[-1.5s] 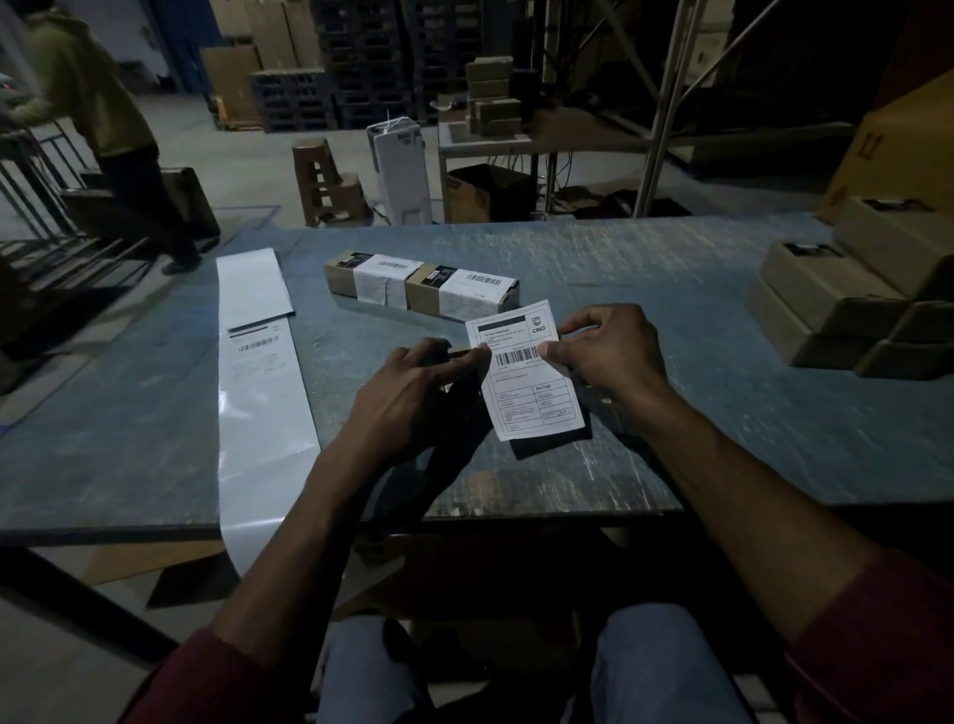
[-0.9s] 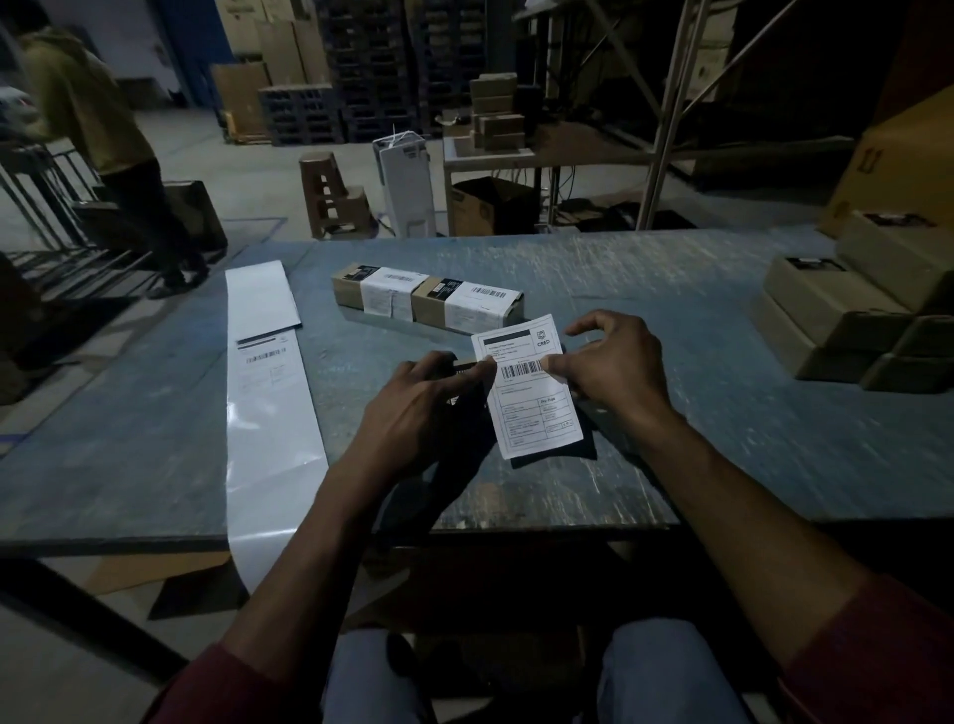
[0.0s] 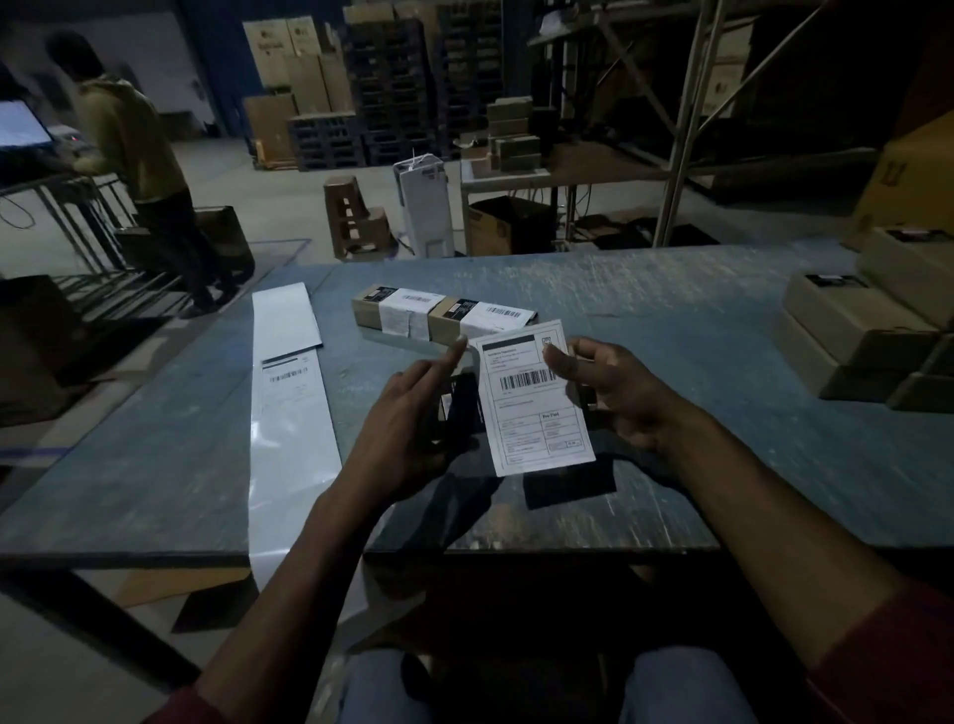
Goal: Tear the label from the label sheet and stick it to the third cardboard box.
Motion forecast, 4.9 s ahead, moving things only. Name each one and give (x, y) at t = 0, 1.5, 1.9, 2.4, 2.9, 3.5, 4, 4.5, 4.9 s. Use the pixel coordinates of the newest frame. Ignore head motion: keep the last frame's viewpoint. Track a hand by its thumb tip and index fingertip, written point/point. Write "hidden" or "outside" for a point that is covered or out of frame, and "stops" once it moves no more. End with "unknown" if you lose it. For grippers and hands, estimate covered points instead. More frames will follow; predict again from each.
white shipping label: (532, 397) (519, 421) (523, 427) (522, 433) (526, 401) (528, 414) (524, 405) (517, 410) (523, 394)
left hand: (474, 441)/(453, 333) (501, 371)/(423, 313) (479, 376)/(437, 329) (465, 364)/(434, 340) (454, 359)/(438, 334) (506, 420)/(440, 344) (500, 396)/(442, 350) (499, 395)/(472, 413) (491, 374)/(441, 358)
right hand: (543, 349)/(536, 362) (515, 365)/(542, 364) (526, 369)/(535, 354) (522, 361)/(518, 359) (527, 357)/(519, 362) (539, 424)/(525, 383) (529, 377)/(519, 349) (528, 415)/(524, 367) (531, 391)/(532, 359)

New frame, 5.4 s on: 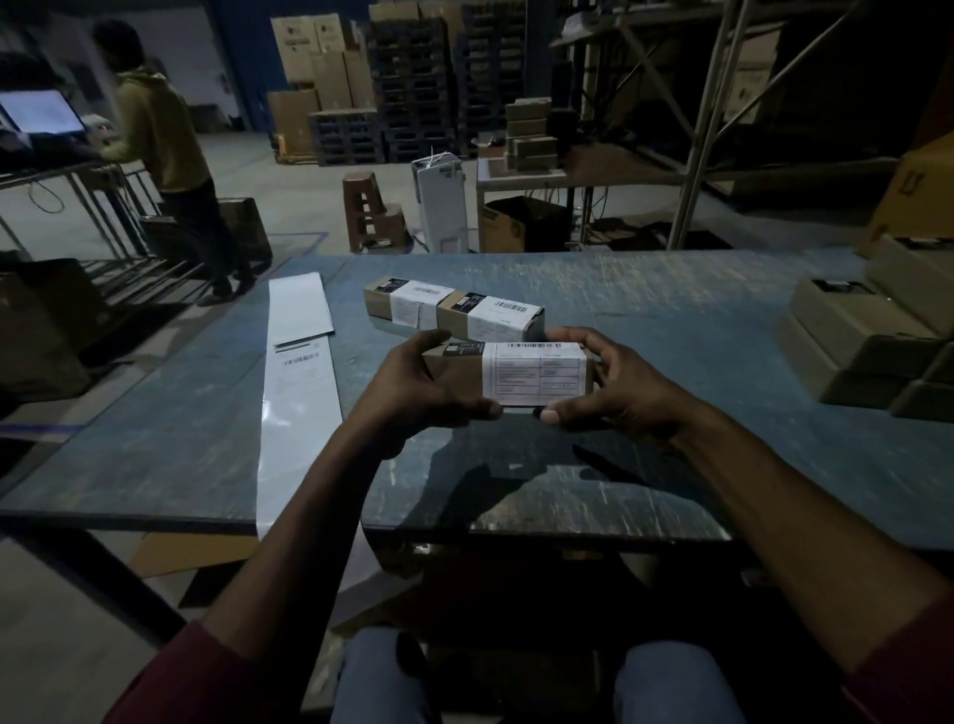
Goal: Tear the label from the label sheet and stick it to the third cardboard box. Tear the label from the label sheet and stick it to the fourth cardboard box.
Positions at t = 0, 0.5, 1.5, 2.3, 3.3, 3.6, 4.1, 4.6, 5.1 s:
small cardboard box: (508, 376) (514, 376) (504, 385) (526, 410) (402, 261) (400, 274) stops
small cardboard box: (865, 324) (865, 324) (865, 324) (865, 324) hidden hidden hidden (850, 313) (825, 327)
white shipping label: (534, 373) (538, 375) (530, 382) (557, 411) (411, 262) (407, 272) stops
left hand: (499, 412)/(450, 335) (511, 423)/(449, 330) (497, 387)/(451, 336) (517, 414)/(488, 333) (421, 380)/(402, 360) (409, 376)/(398, 358) (416, 382)/(400, 362) (657, 408)/(634, 400) (663, 416)/(635, 425)
right hand: (551, 423)/(543, 342) (552, 433)/(548, 343) (548, 420)/(546, 340) (548, 369)/(544, 347) (411, 288)/(429, 263) (406, 292)/(428, 267) (431, 304)/(449, 262) (787, 326)/(834, 295) (814, 363)/(850, 327)

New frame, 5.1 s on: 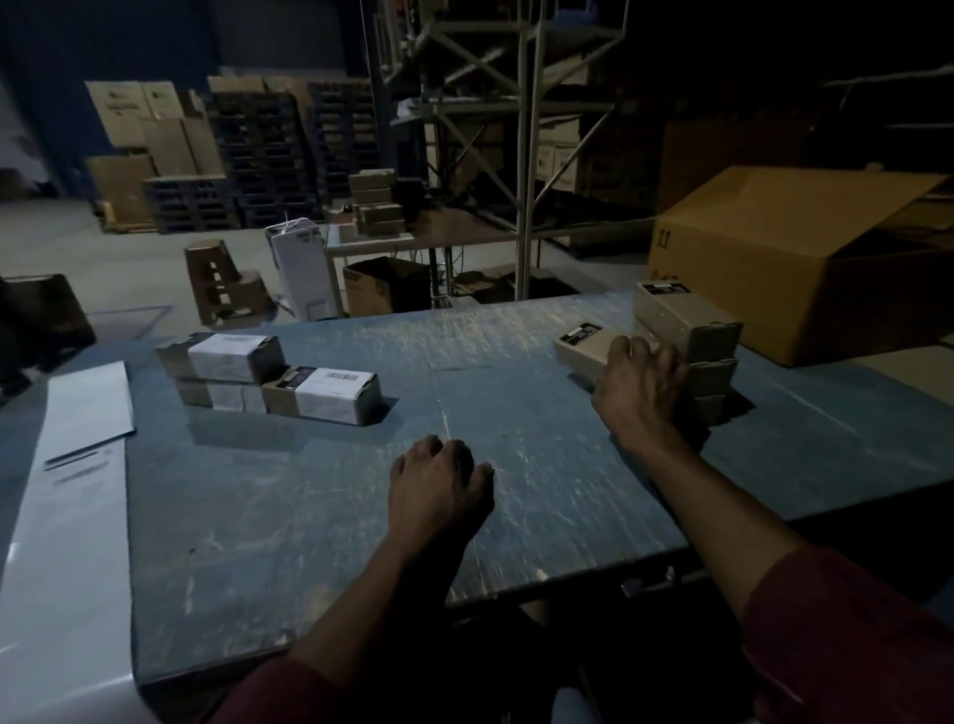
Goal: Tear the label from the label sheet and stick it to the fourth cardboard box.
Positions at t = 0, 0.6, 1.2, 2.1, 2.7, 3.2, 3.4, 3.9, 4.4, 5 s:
small cardboard box: (604, 363) (560, 364) (341, 489) (289, 521) stops
white shipping label: (79, 485) (79, 485) (79, 485) (79, 485) (127, 539) (142, 540) (159, 530) (158, 528) (173, 547) (165, 522)
long white label sheet: (72, 530) (72, 530) (72, 530) (72, 530) (125, 584) (139, 586) (158, 576) (162, 571) (166, 583) (181, 553)
left hand: (486, 465)/(464, 478) (483, 457)/(466, 444) (261, 530)/(269, 492) (80, 540)/(68, 548) (54, 512)/(58, 492) (77, 491)/(68, 487) (59, 478)/(59, 487) (46, 475)/(41, 503) outside/(10, 478) (44, 467)/(44, 490)
right hand: (603, 394)/(623, 360) (561, 385)/(582, 339) (372, 505)/(359, 457) (106, 495)/(99, 469) (114, 519)/(120, 485) (119, 521)/(129, 456) (131, 516)/(155, 449) (145, 503)/(171, 475) (113, 510)/(161, 482) (119, 527)/(165, 480)

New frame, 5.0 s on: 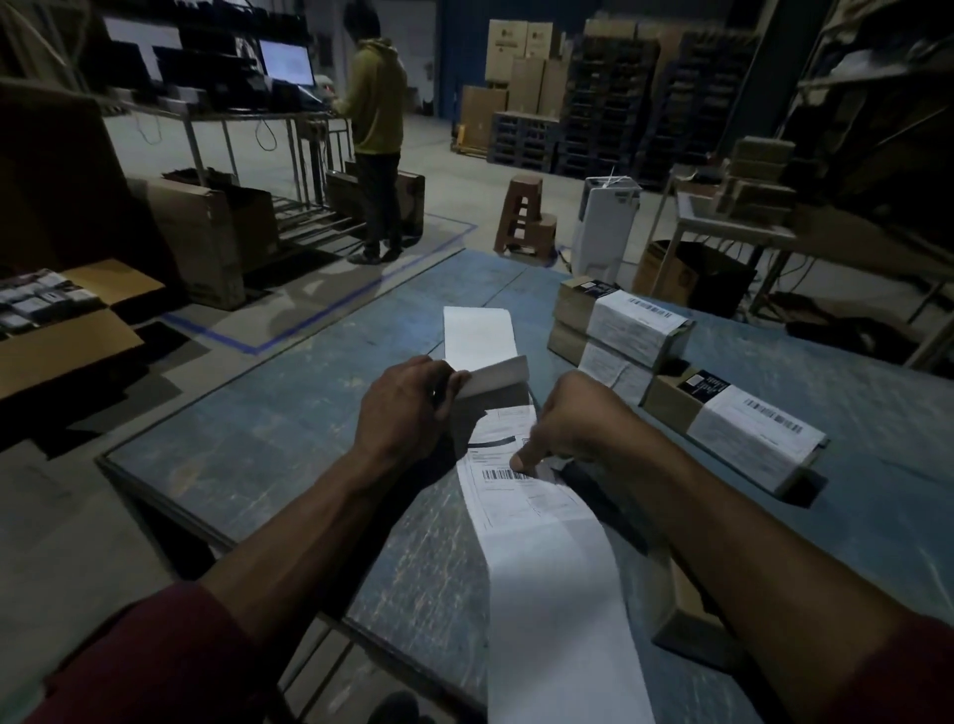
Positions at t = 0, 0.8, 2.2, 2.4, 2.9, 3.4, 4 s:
white shipping label: (514, 475) (535, 471) (513, 459) (516, 456) (504, 459) (497, 449) (458, 342)
long white label sheet: (543, 537) (550, 514) (520, 542) (522, 541) (512, 546) (500, 543) (551, 504)
left hand: (461, 372)/(446, 390) (523, 400)/(526, 347) (523, 400)/(514, 384) (517, 397)/(510, 373) (521, 390)/(518, 359) (519, 381)/(519, 369) (416, 282)/(409, 280)
right hand: (498, 471)/(540, 437) (536, 414)/(535, 398) (540, 388)/(533, 369) (537, 385)/(534, 367) (534, 385)/(533, 330) (535, 386)/(535, 321) (545, 396)/(547, 410)

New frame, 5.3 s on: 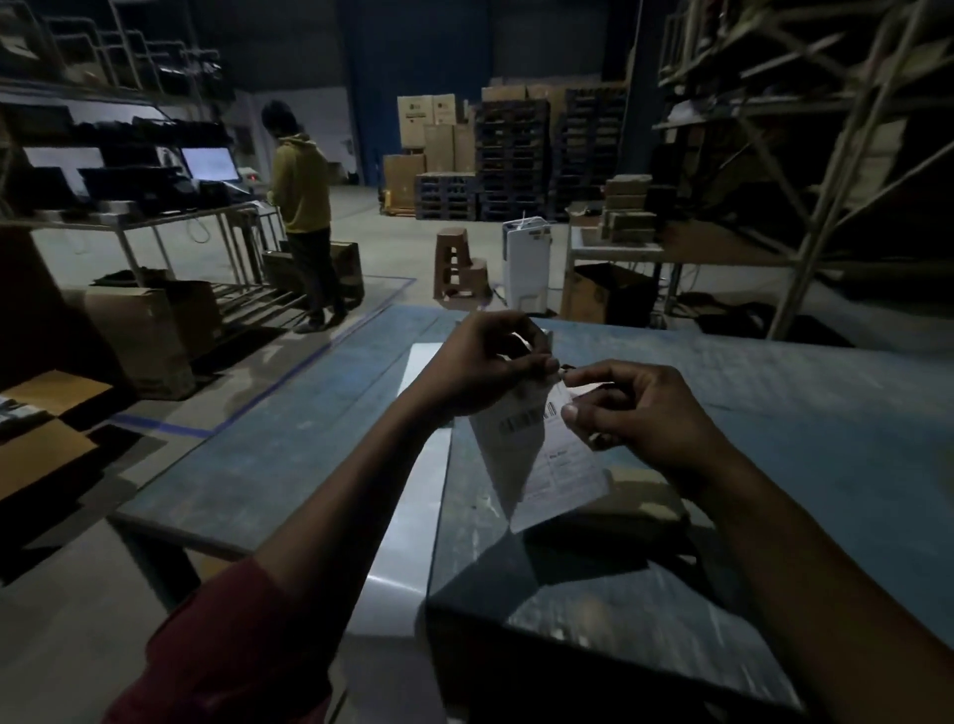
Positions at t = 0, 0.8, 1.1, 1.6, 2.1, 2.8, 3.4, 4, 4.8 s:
small cardboard box: (619, 505) (582, 500) (583, 500) (587, 503) (583, 501) (587, 499) (588, 500) (599, 471) (587, 476)
white shipping label: (540, 445) (641, 483) (641, 497) (640, 504) (638, 505) (637, 500) (635, 500) (649, 485) (621, 503)
left hand: (550, 362)/(539, 358) (559, 540)/(549, 456) (570, 547)/(565, 453) (569, 544)/(570, 448) (554, 533)/(580, 459) (558, 536)/(586, 473) (562, 540)/(585, 475) (566, 514)/(586, 429) (602, 448)/(556, 404)
right hand: (568, 413)/(566, 387) (672, 471)/(685, 446) (672, 483)/(690, 457) (672, 489)/(694, 462) (668, 491)/(692, 463) (666, 491)/(695, 459) (662, 484)/(694, 458) (666, 458)/(656, 457) (640, 452)/(638, 439)

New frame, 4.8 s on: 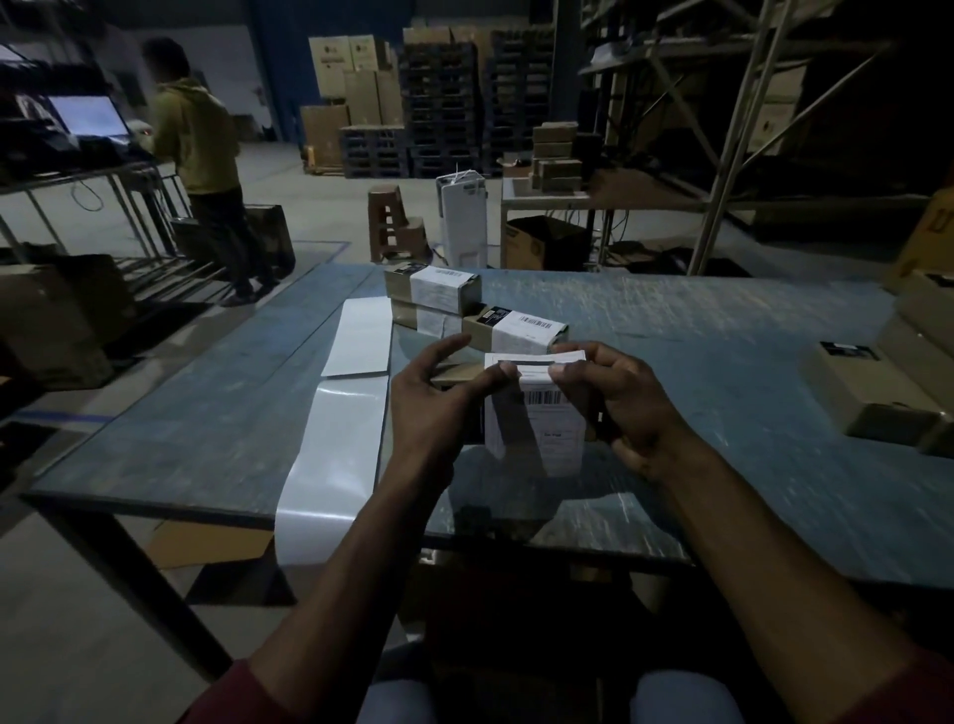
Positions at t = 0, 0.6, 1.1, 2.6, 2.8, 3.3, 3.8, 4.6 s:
small cardboard box: (514, 403) (505, 420) (499, 419) (489, 420) (489, 418) (497, 414) (515, 413) (522, 414)
white shipping label: (535, 413) (528, 437) (527, 431) (515, 419) (513, 417) (526, 409) (535, 409) (541, 412)
left hand: (513, 365)/(473, 332) (499, 369)/(454, 346) (478, 354)/(481, 393) (499, 418)/(484, 414) (497, 409)/(468, 415) (504, 388)/(441, 377) (519, 423)/(449, 371) (515, 450)/(461, 361)
right hand: (550, 367)/(548, 357) (524, 373)/(535, 357) (525, 360)/(528, 369) (519, 395)/(523, 356) (531, 374)/(511, 378) (524, 393)/(526, 376) (533, 411)/(537, 376) (559, 455)/(552, 371)

